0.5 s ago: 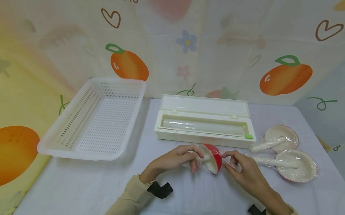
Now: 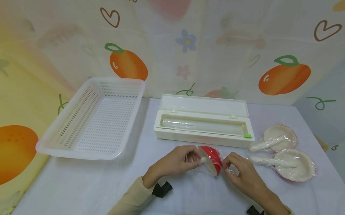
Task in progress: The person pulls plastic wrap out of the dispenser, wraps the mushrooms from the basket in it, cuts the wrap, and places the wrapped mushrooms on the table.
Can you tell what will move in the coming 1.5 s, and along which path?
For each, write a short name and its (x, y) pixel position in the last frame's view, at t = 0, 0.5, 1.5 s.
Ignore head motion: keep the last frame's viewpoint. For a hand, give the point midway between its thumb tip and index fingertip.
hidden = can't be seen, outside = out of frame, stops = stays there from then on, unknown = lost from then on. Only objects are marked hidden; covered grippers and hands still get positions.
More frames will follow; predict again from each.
left hand: (197, 164) (188, 160) unknown

